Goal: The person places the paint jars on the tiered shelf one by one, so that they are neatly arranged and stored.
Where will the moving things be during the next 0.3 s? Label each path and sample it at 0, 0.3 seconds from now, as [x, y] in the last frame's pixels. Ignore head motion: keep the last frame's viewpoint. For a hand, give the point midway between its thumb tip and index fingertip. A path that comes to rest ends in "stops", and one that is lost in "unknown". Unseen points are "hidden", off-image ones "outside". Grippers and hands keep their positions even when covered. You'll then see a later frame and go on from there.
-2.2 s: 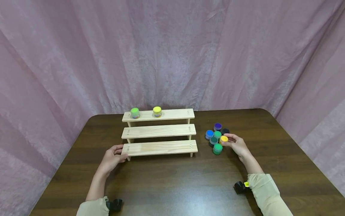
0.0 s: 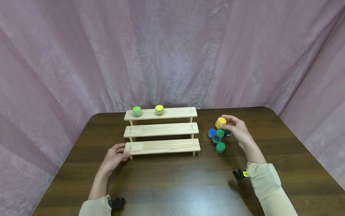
orange-yellow paint jar: [221, 123] [213, 118]
right hand: [218, 120] [211, 115]

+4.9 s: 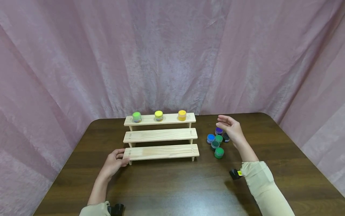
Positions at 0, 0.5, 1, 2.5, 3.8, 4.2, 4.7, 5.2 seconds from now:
green paint jar: [219, 152] [219, 152] [219, 152] [219, 153] [218, 153] [217, 151] [214, 148] [209, 144]
right hand: [216, 119] [220, 127] [220, 136] [215, 147] [215, 150] [214, 148] [211, 145] [207, 142]

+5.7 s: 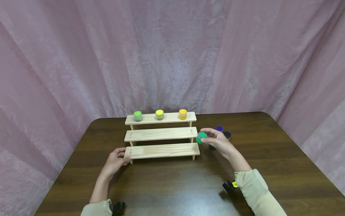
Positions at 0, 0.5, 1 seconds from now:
green paint jar: [202, 137] [191, 133] [176, 129]
right hand: [199, 135] [188, 130] [173, 127]

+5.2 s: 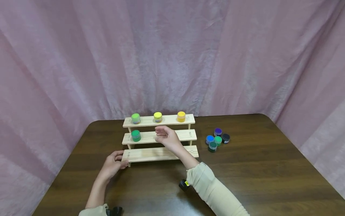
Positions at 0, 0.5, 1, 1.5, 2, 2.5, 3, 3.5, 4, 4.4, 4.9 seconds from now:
right hand: [154, 133] [170, 133] [179, 134] [190, 132] [203, 130] [215, 128] [217, 132] [217, 134] [214, 136] stops

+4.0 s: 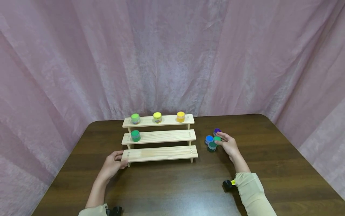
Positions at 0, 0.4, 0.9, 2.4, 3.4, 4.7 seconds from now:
green paint jar: [217, 140] [217, 141] [217, 140] [216, 134] [206, 131] [180, 130]
right hand: [214, 136] [214, 137] [214, 137] [214, 129] [203, 127] [177, 126]

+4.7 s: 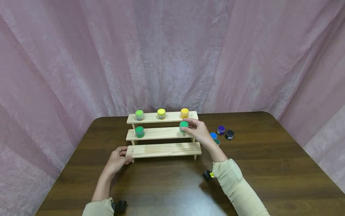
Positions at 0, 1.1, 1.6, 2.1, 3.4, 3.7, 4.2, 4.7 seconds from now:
green paint jar: [184, 127] [167, 126] [162, 129] stops
right hand: [181, 123] [164, 123] [159, 126] [158, 128] [166, 124] [169, 123] [175, 123] [184, 127]

